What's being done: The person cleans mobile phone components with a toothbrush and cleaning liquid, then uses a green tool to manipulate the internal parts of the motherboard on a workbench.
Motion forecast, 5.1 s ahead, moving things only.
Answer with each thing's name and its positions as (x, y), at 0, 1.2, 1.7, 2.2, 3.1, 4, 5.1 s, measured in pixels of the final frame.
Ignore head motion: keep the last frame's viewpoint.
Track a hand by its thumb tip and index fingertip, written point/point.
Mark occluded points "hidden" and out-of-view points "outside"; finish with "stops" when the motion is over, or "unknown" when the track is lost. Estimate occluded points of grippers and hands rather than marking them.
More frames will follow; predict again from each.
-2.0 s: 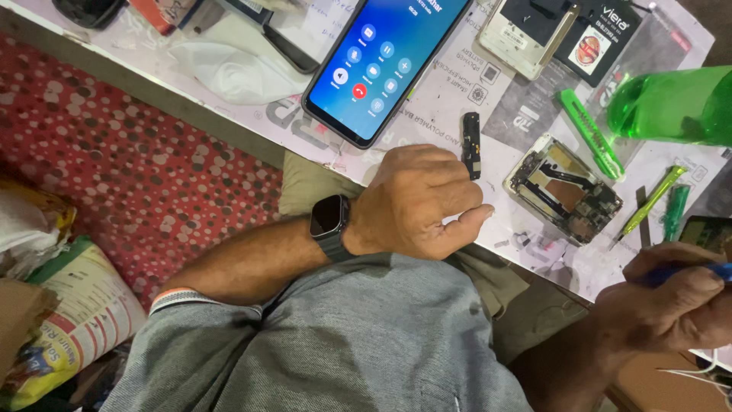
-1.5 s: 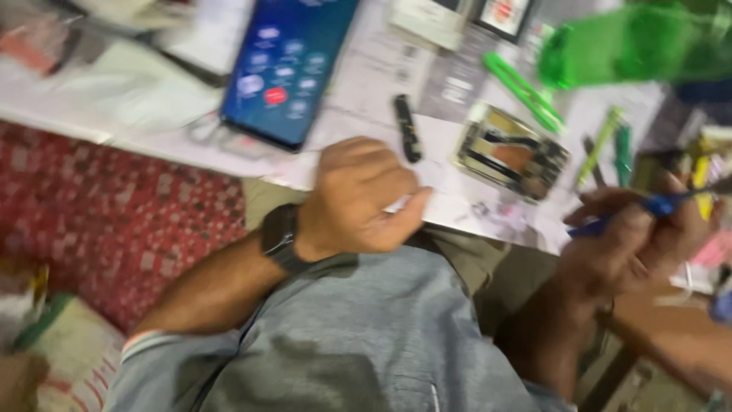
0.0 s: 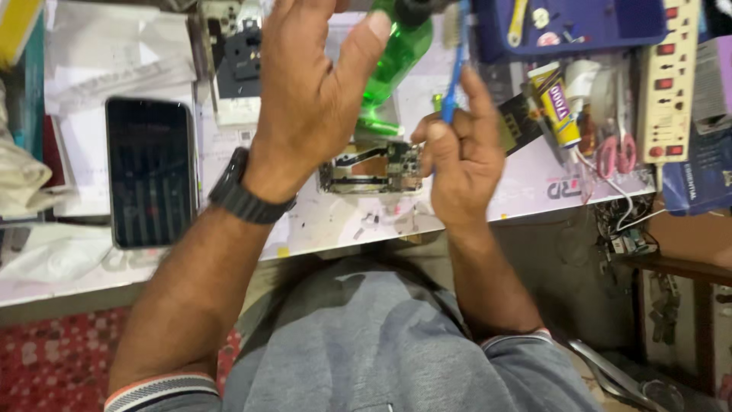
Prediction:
blue toothbrush: (455, 80) (432, 150) (257, 166) (328, 146) (332, 208) (324, 208) (327, 190)
narrow black phone component: (273, 180) (273, 180) (273, 180) (281, 186) (263, 202) stops
green plastic bottle: (395, 51) (363, 84) stops
left hand: (381, 23)/outside (298, 194)/(272, 146) (247, 245)/(223, 235) (244, 214)/(237, 179) (238, 186)/(274, 175) stops
right hand: (437, 125)/(467, 73) (413, 186)/(422, 147) (266, 202)/(255, 157) (287, 201)/(299, 129) (351, 215)/(332, 200) (341, 214)/(321, 202) (340, 195)/(325, 181)

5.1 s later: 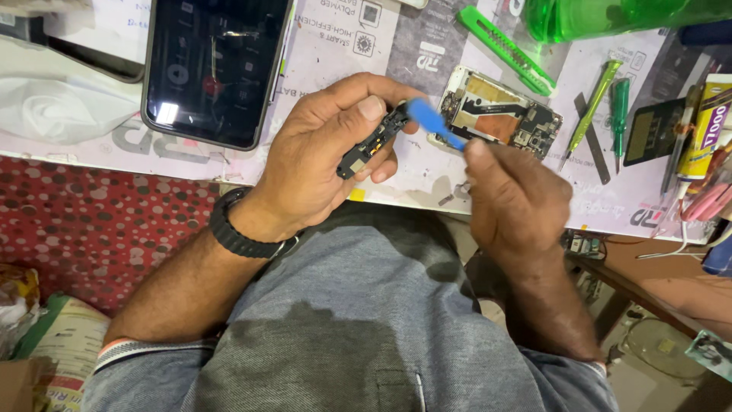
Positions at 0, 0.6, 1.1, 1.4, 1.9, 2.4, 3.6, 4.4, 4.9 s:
blue toothbrush: (460, 145) (424, 164) (444, 153) (452, 150) (473, 149) (483, 151) (602, 163) (573, 119) (561, 133)
narrow black phone component: (375, 140) (375, 130) (372, 138) (373, 134) (380, 136) (384, 140) (357, 143) (351, 142) (377, 141)
left hand: (369, 102)/(416, 107) (367, 92)/(410, 107) (367, 98)/(412, 116) (367, 96)/(416, 101) (341, 90)/(417, 110) (379, 115)/(423, 114) (374, 115)/(410, 104) (383, 112)/(412, 104) (391, 118)/(424, 110)
right hand: (469, 156)/(469, 136) (443, 177)/(433, 162) (459, 172)/(454, 152) (465, 165)/(464, 143) (480, 165)/(484, 146) (490, 169)/(497, 154) (600, 182)/(633, 156) (566, 147)/(589, 125) (612, 115)/(637, 87)

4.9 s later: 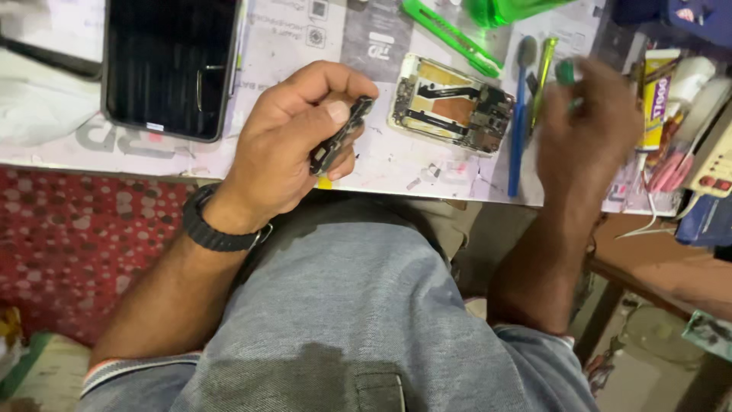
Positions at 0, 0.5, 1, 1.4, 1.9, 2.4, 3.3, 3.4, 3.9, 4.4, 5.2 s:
narrow black phone component: (341, 135) (331, 129) (322, 123) (324, 140) (331, 139) (334, 140) (337, 141) (332, 145) (332, 145) (346, 138) (321, 144)
yellow-green precision screwdriver: (542, 82) (542, 82) (542, 82) (542, 82) (542, 82) (542, 82) (542, 82) (542, 82) (542, 82) (558, 77) (406, 192)
thin flat metal strip: (543, 116) (543, 116) (543, 116) (543, 116) (543, 116) (551, 96) (584, 165) (561, 163) (565, 92) (555, 103) (530, 129)
left hand: (341, 105)/(373, 95) (328, 97)/(362, 86) (317, 90)/(352, 80) (324, 108)/(352, 97) (330, 103)/(352, 105) (333, 104)/(353, 103) (338, 106)/(369, 102) (333, 112)/(365, 107) (330, 109)/(353, 112) (350, 108)/(370, 100) (324, 110)/(351, 106)
right hand: (562, 89)/(580, 59) (495, 284)/(537, 294) (510, 316)/(570, 338) (561, 154)/(589, 126) (548, 105)/(566, 77) (541, 107)/(556, 76) (560, 161)/(577, 147) (551, 162)/(567, 142) (550, 116)/(576, 86) (559, 113)/(583, 70) (397, 186)/(421, 172)

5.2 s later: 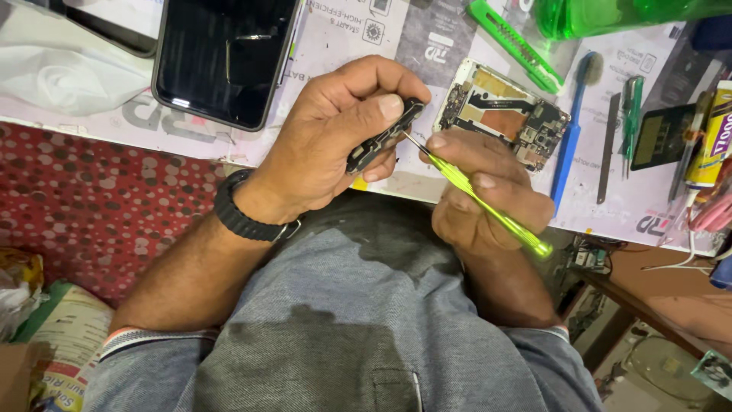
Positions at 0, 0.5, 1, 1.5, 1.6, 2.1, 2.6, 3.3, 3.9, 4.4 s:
green utility knife: (516, 47) (516, 47) (516, 47) (516, 47) (516, 47) (516, 47) (516, 47) (514, 39) (528, 114) (484, 166)
yellow-green precision screwdriver: (480, 197) (481, 196) (490, 196) (512, 192) (528, 215) (621, 116) (584, 115) stops
right hand: (460, 189)/(490, 178) (460, 190)/(487, 173) (472, 192)/(495, 172) (487, 190)/(513, 171) (490, 201)/(525, 190) (599, 141)/(620, 122) (627, 149)/(643, 139) (573, 84)/(580, 70) (535, 121)/(544, 105) (480, 203)/(480, 159)

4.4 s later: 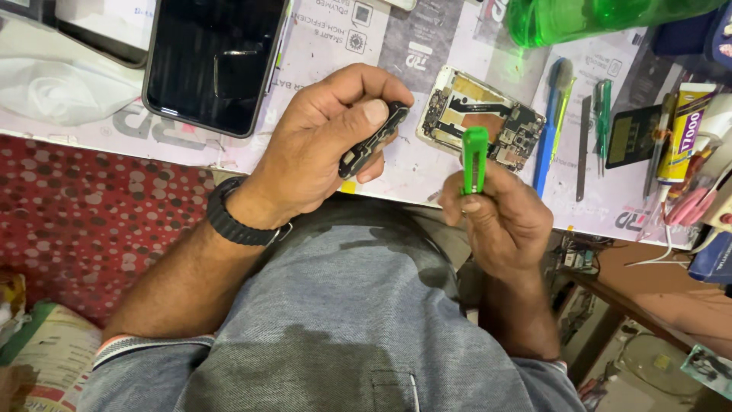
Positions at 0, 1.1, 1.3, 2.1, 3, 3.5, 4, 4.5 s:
green utility knife: (474, 169) (478, 192) (471, 192) (470, 187) (466, 184) (469, 181) (465, 185) (471, 188)
right hand: (471, 205)/(470, 162) (442, 161)/(471, 153) (436, 159)/(462, 153) (433, 154)/(455, 151) (431, 156)/(448, 148) (429, 148)/(448, 145) (426, 154)/(442, 149) (434, 157)/(449, 153)

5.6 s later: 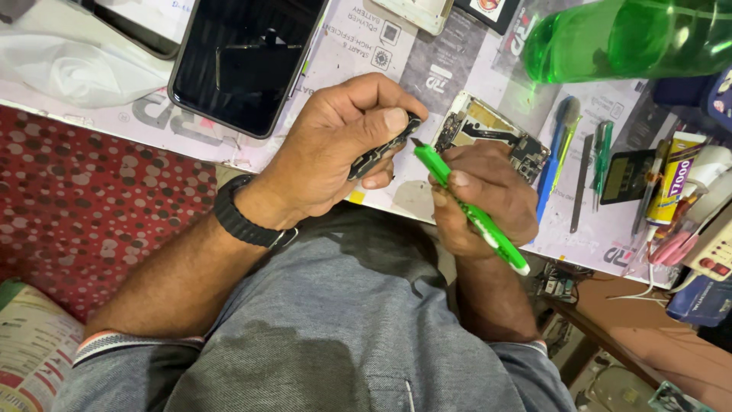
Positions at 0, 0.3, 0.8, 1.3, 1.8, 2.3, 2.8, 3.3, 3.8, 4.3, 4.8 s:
narrow black phone component: (384, 148) (385, 150) (386, 148) (387, 147) (391, 148) (396, 145) (428, 135) (425, 133) (424, 139) (423, 135) (421, 126)
green utility knife: (471, 207) (467, 212) (460, 212) (458, 213) (463, 208) (497, 205) (494, 215) (500, 207) (495, 209) (495, 208) (485, 226)
left hand: (397, 114)/(420, 120) (400, 115)/(421, 120) (400, 114)/(423, 122) (398, 113)/(420, 121) (405, 117)/(423, 119) (394, 136)/(431, 107) (409, 167)/(443, 102) (405, 166)/(440, 102) (405, 161)/(444, 96) (407, 159)/(440, 92) (417, 157)/(427, 80)
right hand: (437, 180)/(457, 173) (433, 180)/(448, 179) (426, 180)/(440, 182) (426, 182)/(442, 183) (434, 177)/(444, 174) (469, 192)/(497, 174) (466, 195)/(483, 186) (469, 200)/(486, 180) (460, 193)/(483, 178) (465, 196)/(488, 176) (459, 207)/(480, 190)

